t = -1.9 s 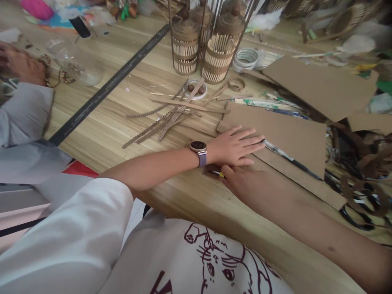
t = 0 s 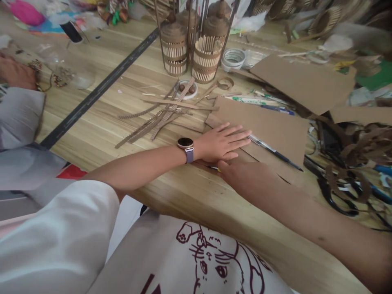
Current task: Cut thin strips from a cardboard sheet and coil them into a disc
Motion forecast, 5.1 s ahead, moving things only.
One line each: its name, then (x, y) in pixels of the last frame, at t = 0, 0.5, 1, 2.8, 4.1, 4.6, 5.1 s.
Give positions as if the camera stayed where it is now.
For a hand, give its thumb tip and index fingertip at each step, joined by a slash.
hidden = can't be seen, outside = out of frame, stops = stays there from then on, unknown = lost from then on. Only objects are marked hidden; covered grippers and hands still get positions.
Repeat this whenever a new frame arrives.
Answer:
black and yellow utility knife: (217, 169) (232, 175) (247, 181) (304, 216) (324, 193) stops
rectangular cardboard sheet: (256, 142) (256, 145) (247, 137) (244, 141) (253, 145) (246, 144) (252, 149)
left hand: (235, 155)/(249, 141) (235, 154)/(248, 141) (247, 164)/(263, 153) (246, 165)/(261, 153) (200, 149)/(201, 139) (203, 162)/(207, 144) (193, 154)/(199, 138)

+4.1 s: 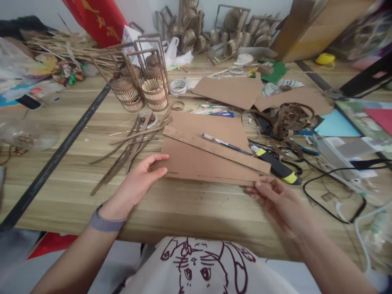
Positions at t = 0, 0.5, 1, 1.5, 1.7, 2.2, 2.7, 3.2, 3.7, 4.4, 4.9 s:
black and yellow utility knife: (274, 164) (274, 164) (274, 164) (274, 164) (274, 164) (272, 162) (281, 162) (304, 194) (307, 206) (307, 213) (286, 185)
rectangular cardboard sheet: (207, 149) (203, 150) (208, 152) (204, 156) (202, 158) (204, 162) (205, 156) (206, 154) (205, 156) stops
left hand: (167, 168)/(168, 158) (174, 177)/(174, 161) (164, 173)/(166, 158) (147, 185)/(168, 174) (145, 190)/(168, 176) (167, 185)/(171, 187) (214, 180)/(218, 167) (217, 180)/(223, 167) (218, 183)/(223, 168) (219, 184)/(223, 169) (221, 191)/(224, 173)
right hand: (254, 182)/(259, 181) (247, 183)/(246, 169) (258, 176)/(255, 160) (257, 183)/(247, 171) (261, 187)/(246, 174) (272, 171)/(274, 165) (290, 172)/(288, 167) (312, 200)/(296, 197) (316, 203)/(296, 212) (297, 205)/(293, 202) (286, 191)/(278, 176)

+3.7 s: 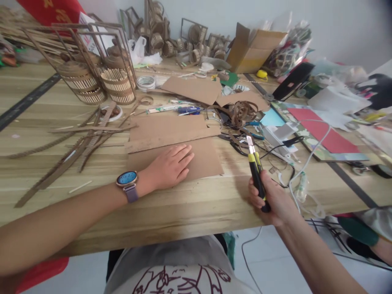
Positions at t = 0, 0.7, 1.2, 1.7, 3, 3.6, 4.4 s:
black and yellow utility knife: (257, 176) (259, 184) (244, 165) (239, 176) (236, 184) (235, 187) (221, 191)
left hand: (187, 169)/(192, 156) (188, 170)/(192, 156) (190, 176)/(192, 159) (187, 190)/(196, 171) (211, 176)/(221, 168) (212, 173)/(222, 165) (213, 169)/(222, 162)
right hand: (261, 169)/(250, 182) (251, 176)/(249, 177) (244, 169)/(238, 159) (242, 179)/(230, 169) (237, 187)/(228, 174) (235, 191)/(230, 177) (222, 199)/(220, 182)

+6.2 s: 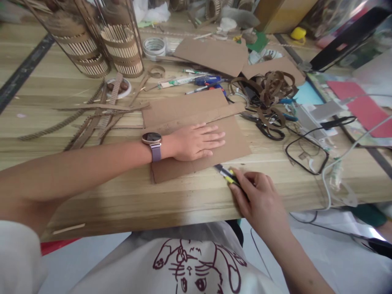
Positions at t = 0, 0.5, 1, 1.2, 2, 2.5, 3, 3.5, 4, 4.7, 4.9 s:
black and yellow utility knife: (232, 179) (212, 182) (194, 186) (190, 186) (181, 193) (169, 193) (166, 190) (166, 190) (160, 202) (211, 200) (211, 200)
rectangular cardboard sheet: (192, 131) (194, 131) (197, 128) (198, 127) (200, 127) (201, 126) (201, 125) (202, 126) (197, 130) (195, 133) (196, 125)
left hand: (211, 154)/(223, 143) (211, 153)/(224, 143) (210, 152)/(223, 142) (210, 152)/(224, 142) (211, 150)/(224, 140) (210, 148)/(223, 139) (210, 149)/(223, 138) (209, 150)/(223, 139) (209, 151)/(220, 139) (167, 169)/(166, 146) (164, 159)/(164, 144)
right hand: (230, 185)/(230, 169) (215, 189)/(216, 172) (201, 192)/(201, 175) (199, 192)/(199, 175) (192, 196)/(192, 178) (183, 196)/(182, 179) (182, 192)/(180, 177) (183, 191)/(181, 176) (178, 205)/(173, 182) (243, 132)/(239, 123) (253, 125)/(243, 121)

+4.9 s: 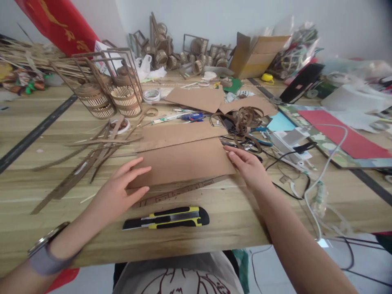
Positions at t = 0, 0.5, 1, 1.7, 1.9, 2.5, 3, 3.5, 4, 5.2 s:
rectangular cardboard sheet: (181, 153) (179, 149) (176, 146) stops
thin cardboard strip: (181, 191) (171, 195) (165, 175) (184, 132) (186, 128) (164, 128) (157, 134) (158, 132) (177, 139) (191, 145)
left hand: (147, 184)/(150, 171) (142, 175)/(144, 168) (179, 235)/(185, 225) (200, 188)/(200, 188) (199, 184)/(197, 187) (182, 167)/(184, 167) (178, 165)/(179, 161) (180, 167)/(180, 161) (183, 168)/(181, 161) (180, 182)/(181, 185)
right hand: (227, 152)/(221, 148) (214, 186)/(209, 186) (197, 188)/(200, 188) (187, 149)/(190, 160) (187, 147)/(192, 157) (185, 161)/(187, 163) (186, 171)/(182, 173) (187, 173)/(184, 177) (190, 175)/(188, 181) (185, 178)/(186, 184)

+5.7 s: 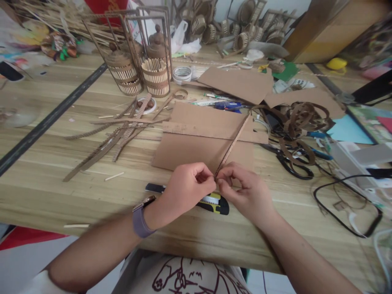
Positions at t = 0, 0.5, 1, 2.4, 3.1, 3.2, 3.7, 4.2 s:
thin cardboard strip: (233, 145) (229, 143) (231, 140) (226, 142) (224, 143) (224, 143) (230, 144) (229, 129)
left hand: (212, 181)/(212, 187) (212, 182)/(213, 186) (210, 184)/(212, 188) (213, 182)/(214, 187) (213, 184)/(210, 189) (214, 185)/(211, 190) (216, 181)/(213, 186) (218, 171)/(218, 183)
right hand: (221, 179)/(220, 185) (220, 179)/(219, 186) (219, 181)/(218, 189) (223, 180)/(224, 184) (220, 182)/(221, 187) (221, 183)/(224, 187) (222, 180)/(224, 176) (221, 174)/(219, 177)

